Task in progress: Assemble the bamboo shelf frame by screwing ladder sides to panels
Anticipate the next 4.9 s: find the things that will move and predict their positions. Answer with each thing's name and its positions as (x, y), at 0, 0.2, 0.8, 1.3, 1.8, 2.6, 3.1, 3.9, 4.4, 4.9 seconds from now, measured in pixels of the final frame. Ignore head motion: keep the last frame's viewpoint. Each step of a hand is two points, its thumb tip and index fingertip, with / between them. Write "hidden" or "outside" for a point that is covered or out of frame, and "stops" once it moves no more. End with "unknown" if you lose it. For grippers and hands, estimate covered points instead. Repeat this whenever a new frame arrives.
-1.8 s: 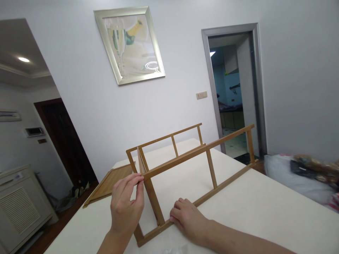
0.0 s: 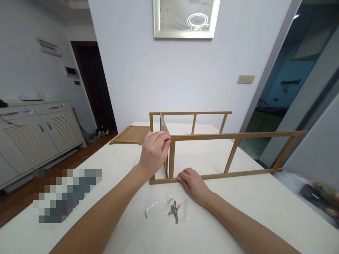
left hand: (168, 139)/(171, 140) (166, 140)/(172, 138) (168, 139)/(171, 140) (168, 140)/(171, 133) (170, 139)/(171, 141) (170, 139)/(171, 140) (168, 140)/(172, 137) (170, 141)/(172, 132) (163, 181)/(169, 182) (161, 183)/(169, 181)

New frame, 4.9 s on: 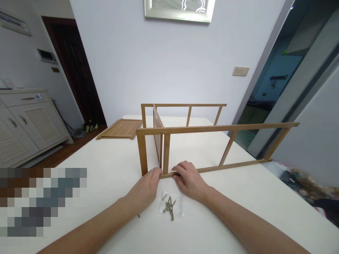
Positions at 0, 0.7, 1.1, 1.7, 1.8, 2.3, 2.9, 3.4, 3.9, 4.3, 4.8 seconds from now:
metal screw: hidden hidden hidden hidden hidden hidden (173, 202) (166, 188) (160, 175) (163, 177) (165, 180)
left hand: (155, 178)/(164, 176) (168, 199)/(172, 204) (164, 215)/(173, 211) (171, 210)/(172, 220) (171, 206)/(173, 213) (171, 199)/(174, 203) (169, 204)/(172, 212) (164, 184)/(166, 189) (157, 174)/(160, 176) (162, 179)/(161, 176) (165, 181)/(162, 179)
right hand: (176, 175)/(173, 172) (177, 175)/(174, 176) (177, 176)/(174, 175) (177, 176)/(174, 176) (178, 176)/(174, 176) (177, 176)/(174, 176) (178, 176)/(174, 177) (178, 177)/(174, 176) (178, 175)/(173, 176) (175, 175)/(172, 175) (171, 182)/(164, 176)

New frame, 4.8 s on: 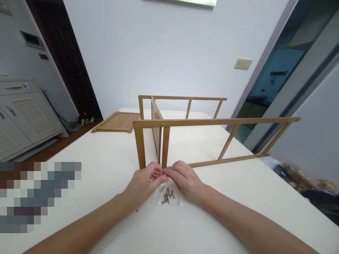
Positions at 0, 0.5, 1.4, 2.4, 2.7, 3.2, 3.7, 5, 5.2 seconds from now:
bamboo ladder side frame: (228, 143) (228, 143) (231, 144) (230, 144) (222, 139) (219, 138) (221, 138) (218, 137) (218, 137)
clear plastic bag with screws: (168, 195) (168, 195) (168, 195) (168, 195) (168, 195) (168, 195) (168, 195) (164, 189) (163, 189)
left hand: (164, 175)/(161, 173) (159, 173)/(162, 172) (157, 173)/(163, 176) (154, 162)/(150, 168) (151, 156)/(143, 169) (151, 157)/(143, 170) (152, 158)/(144, 172) (152, 154)/(144, 166) (152, 153)/(144, 166)
right hand: (170, 176)/(163, 170) (171, 168)/(167, 170) (171, 174)/(168, 176) (172, 175)/(169, 177) (171, 172)/(168, 175) (172, 178)/(168, 180) (165, 182)/(165, 185) (162, 176)/(161, 178) (163, 176)/(162, 179)

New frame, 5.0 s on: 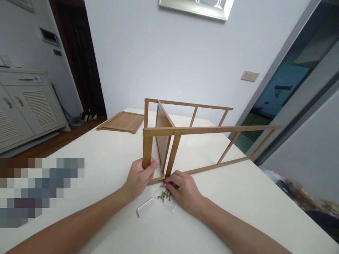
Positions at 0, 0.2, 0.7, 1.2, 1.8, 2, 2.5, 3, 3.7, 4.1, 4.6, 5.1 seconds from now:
metal screw: (164, 183) (163, 183) (161, 178) stops
clear plastic bag with screws: (166, 196) (165, 196) (164, 196) (162, 209) stops
left hand: (158, 159)/(150, 170) (159, 158)/(150, 170) (157, 156)/(148, 168) (156, 155)/(148, 165) (159, 162)/(155, 166) (158, 161)/(156, 166) (159, 162)/(157, 166) (159, 167)/(156, 172) stops
right hand: (166, 182)/(165, 184) (166, 183)/(165, 185) (166, 182)/(167, 186) (166, 193)/(165, 198) (174, 189)/(163, 191) (171, 183)/(167, 183) (165, 179)/(167, 180) (166, 180)/(165, 179) (165, 178)/(166, 180) (164, 179)/(166, 179) (163, 177)/(166, 180) (164, 176)/(166, 180)

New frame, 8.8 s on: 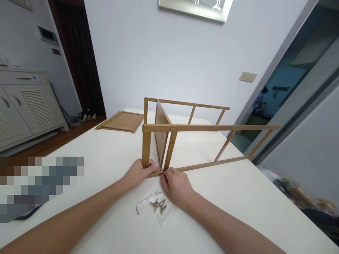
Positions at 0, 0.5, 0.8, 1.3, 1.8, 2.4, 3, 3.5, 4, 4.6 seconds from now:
right hand: (164, 174)/(166, 179) (164, 175)/(165, 177) (164, 175)/(165, 177) (164, 175)/(166, 177) (162, 175)/(165, 177) (174, 142)/(176, 142) (181, 133)/(172, 137) (171, 129)/(175, 136) (170, 129)/(175, 134) (175, 130)/(172, 136)

